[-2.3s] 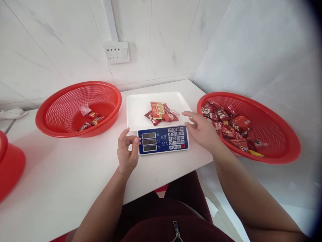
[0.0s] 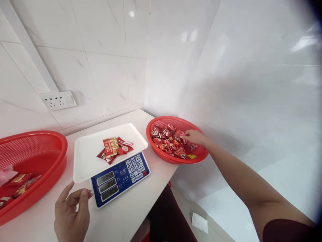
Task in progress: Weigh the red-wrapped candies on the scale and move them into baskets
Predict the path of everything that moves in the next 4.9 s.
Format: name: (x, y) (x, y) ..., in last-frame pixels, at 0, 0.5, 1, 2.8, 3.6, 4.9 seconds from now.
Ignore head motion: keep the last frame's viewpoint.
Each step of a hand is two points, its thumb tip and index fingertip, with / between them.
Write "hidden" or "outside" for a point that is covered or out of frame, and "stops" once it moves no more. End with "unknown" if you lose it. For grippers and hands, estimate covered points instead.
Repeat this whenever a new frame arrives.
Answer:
red polka-dot candy packet: hidden hidden hidden hidden (173, 129) (127, 206)
right hand: (181, 137)/(186, 139) (175, 144)/(180, 145) (175, 143)/(177, 142) (182, 143)/(180, 140) (174, 134)/(171, 128) (129, 212)/(128, 213)

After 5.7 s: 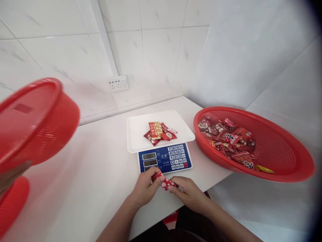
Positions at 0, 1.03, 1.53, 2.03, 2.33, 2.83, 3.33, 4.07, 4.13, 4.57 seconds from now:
red polka-dot candy packet: (166, 183) (166, 126) stops
dark red candy packet: hidden hidden hidden hidden hidden hidden (245, 135) (209, 134) (195, 135) (161, 135)
white and red candy packet: (173, 130) (173, 130) (173, 130) (173, 130) (173, 130) (173, 130) (173, 130) (173, 130) (173, 130) (179, 128)
left hand: (163, 176)/(160, 180) (138, 165)/(145, 161) (126, 163)/(134, 161) (128, 162)/(135, 160) (129, 161)/(134, 158) (132, 159)/(134, 157) (132, 160)/(134, 157) (131, 161)/(136, 160) stops
right hand: (168, 185)/(171, 193) (182, 146)/(178, 144) (231, 153)/(229, 150) unknown

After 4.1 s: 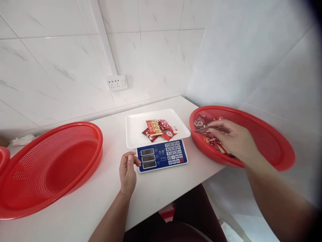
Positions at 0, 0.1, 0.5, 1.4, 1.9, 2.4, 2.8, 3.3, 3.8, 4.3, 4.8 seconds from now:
dark red candy packet: (202, 130) (189, 131) (158, 132) (158, 132) (158, 132) (158, 132) (158, 132) (157, 131) (67, 164) (81, 144) (81, 144)
white and red candy packet: (174, 128) (174, 128) (179, 126) (189, 122) (210, 127) (217, 136) (222, 144) stops
red and gold snack packet: (153, 127) (153, 127) (153, 127) (153, 127) (153, 127) (153, 127) (153, 127) (153, 127) (153, 127) (153, 127) (138, 116)
left hand: (130, 156)/(135, 155) (130, 156)/(135, 155) (129, 156)/(134, 154) (131, 157)/(137, 155) (133, 156)/(137, 155) (132, 156)/(137, 155) (143, 154)/(143, 151) (157, 135)/(157, 132) (98, 144)/(85, 139) (133, 131)/(129, 125) (136, 118)/(133, 108)
right hand: (210, 129)/(208, 126) (198, 127)/(196, 124) (176, 127)/(174, 120) (193, 123)/(192, 122) (219, 129)/(218, 128) unknown

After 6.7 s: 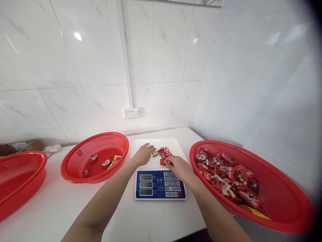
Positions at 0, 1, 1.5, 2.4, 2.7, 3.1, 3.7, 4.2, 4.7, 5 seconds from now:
red polka-dot candy packet: (166, 151) (166, 152) (162, 155) (107, 149) stops
yellow candy packet: (154, 153) (89, 173) stops
red packet with round logo: (166, 162) (131, 147) (93, 164) stops
dark red flat packet: (161, 153) (161, 153) (166, 153) (158, 155) (149, 162) (132, 163) (108, 163) stops
bunch of small red candies: hidden hidden hidden hidden hidden hidden hidden (222, 167) (190, 144) (159, 146)
left hand: (148, 153)/(155, 149) (133, 149)/(135, 149) (156, 160)/(159, 153) (136, 158)/(137, 154) (145, 162)/(144, 163) (125, 167)/(122, 155) (127, 173)/(128, 167) (127, 173)/(127, 169) (125, 174)/(127, 171) (123, 174)/(126, 171)
right hand: (168, 164)/(164, 162) (167, 154)/(164, 150) (169, 154)/(164, 151) (160, 161)/(156, 156) (159, 166)/(158, 159) (211, 182)/(200, 165) (232, 179)/(222, 172) (222, 176)/(215, 168) (184, 151)/(187, 150) (155, 150)/(161, 151)

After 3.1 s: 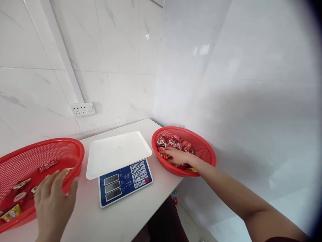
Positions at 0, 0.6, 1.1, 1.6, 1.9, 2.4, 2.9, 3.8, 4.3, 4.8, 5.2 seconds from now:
dark red flat packet: (91, 171) (53, 185) stops
bunch of small red candies: hidden hidden (175, 147) (151, 135) (123, 143) (120, 145) stops
red packet with cream stripes: hidden hidden hidden hidden hidden hidden hidden hidden (178, 147) (141, 142) (127, 147)
long red snack packet: hidden hidden hidden hidden hidden hidden hidden hidden (172, 139) (140, 133) (121, 140)
left hand: (79, 180)/(72, 168) (84, 186)/(84, 179) (83, 187)/(84, 181) (81, 189)/(83, 184) (77, 191)/(81, 185) (79, 191)/(83, 185) (80, 190)/(83, 184) (83, 188)/(84, 183) (83, 189)/(84, 184) stops
right hand: (169, 162)/(160, 151) (181, 154)/(175, 151) (176, 154)/(170, 150) (146, 142)/(149, 140) (118, 149)/(125, 148) (124, 139)/(126, 139) (139, 137)/(139, 132) (173, 152)/(169, 150) (176, 141)/(177, 143) (143, 138)/(144, 137) (122, 141)/(126, 141)

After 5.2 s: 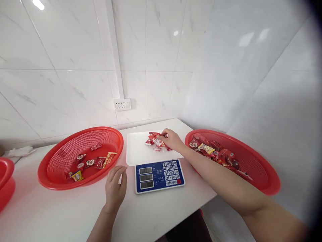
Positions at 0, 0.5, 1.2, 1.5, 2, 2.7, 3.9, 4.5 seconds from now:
red plastic basket: (81, 157) (81, 157) (81, 157) (81, 157) (81, 157) (81, 157) (81, 157) (89, 152)
red packet with cream stripes: (160, 143) (152, 146) (147, 150) stops
long red snack packet: (156, 135) (151, 136) (182, 146) (212, 144) hidden hidden hidden hidden
small red and white candy: hidden hidden hidden hidden hidden (188, 152) (157, 152) (157, 152)
left hand: (124, 172)/(127, 168) (125, 173)/(128, 169) (125, 173)/(129, 169) (126, 172)/(128, 169) (128, 171)/(127, 167) (127, 173)/(129, 169) (125, 172)/(128, 169) (114, 167)/(111, 160)
right hand: (157, 136)/(161, 137) (155, 136)/(156, 140) (189, 143)/(187, 145) (222, 143)/(220, 144) (243, 151)/(237, 146) (188, 152)/(184, 143) (186, 172)/(188, 181) (189, 185)/(191, 194)

